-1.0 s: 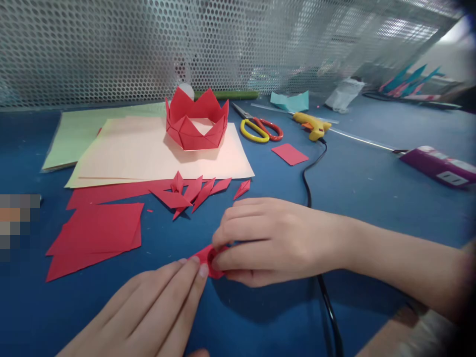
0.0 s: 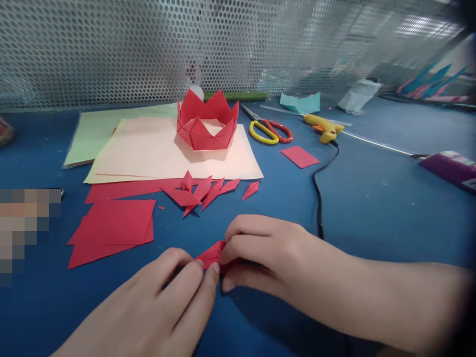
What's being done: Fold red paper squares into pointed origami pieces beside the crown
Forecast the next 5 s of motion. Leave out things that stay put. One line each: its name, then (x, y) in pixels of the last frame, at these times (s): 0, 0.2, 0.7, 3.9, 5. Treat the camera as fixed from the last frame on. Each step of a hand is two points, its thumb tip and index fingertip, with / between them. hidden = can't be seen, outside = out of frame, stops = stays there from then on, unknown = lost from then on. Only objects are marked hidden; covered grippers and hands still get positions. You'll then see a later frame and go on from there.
left hand: (181, 292)/(214, 272) (194, 292)/(215, 284) (198, 271)/(201, 275) unknown
right hand: (217, 277)/(223, 272) (217, 274)/(226, 271) (224, 261)/(229, 276) (233, 252)/(204, 250) (211, 267)/(205, 261)

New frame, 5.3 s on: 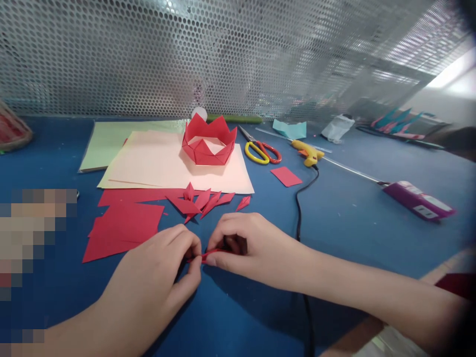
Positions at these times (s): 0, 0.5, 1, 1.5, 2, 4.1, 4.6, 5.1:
folded red pointed origami piece: (208, 255) (209, 258) (207, 259) (202, 259) (207, 260) (204, 232) (203, 231) (193, 226)
red paper square: (129, 222) (129, 222) (129, 222) (129, 222) (129, 222) (129, 222) (129, 222) (166, 296)
left hand: (195, 255)/(195, 265) (195, 249)/(193, 260) (183, 253)/(189, 272) (177, 261)/(187, 278) (186, 292)/(183, 285) unknown
right hand: (209, 259)/(210, 259) (208, 256)/(205, 259) (205, 255)/(207, 260) (211, 262)/(228, 271) (214, 260)/(224, 266) (216, 239)/(203, 208) (217, 252)/(216, 250) (224, 280)/(195, 279)

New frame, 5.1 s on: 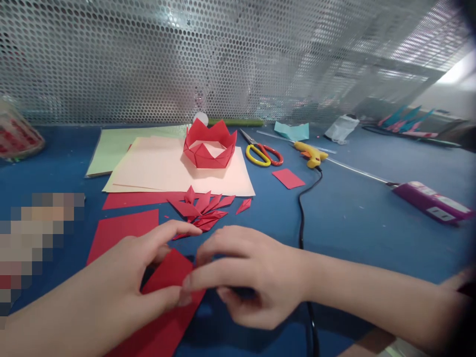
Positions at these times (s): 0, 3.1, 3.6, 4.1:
red paper square: (165, 297) (188, 279) (189, 265) (196, 274)
right hand: (219, 281)/(190, 280) (200, 280)/(193, 297) (232, 229)/(234, 254) (207, 261)/(200, 268)

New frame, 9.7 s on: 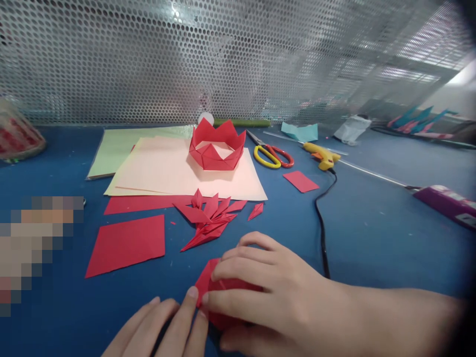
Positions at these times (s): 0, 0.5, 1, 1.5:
red paper square: (225, 294) (225, 290) (224, 282) (221, 274)
right hand: (218, 341)/(208, 309) (218, 320)/(211, 305) (224, 309)/(227, 313) (214, 311)/(217, 303)

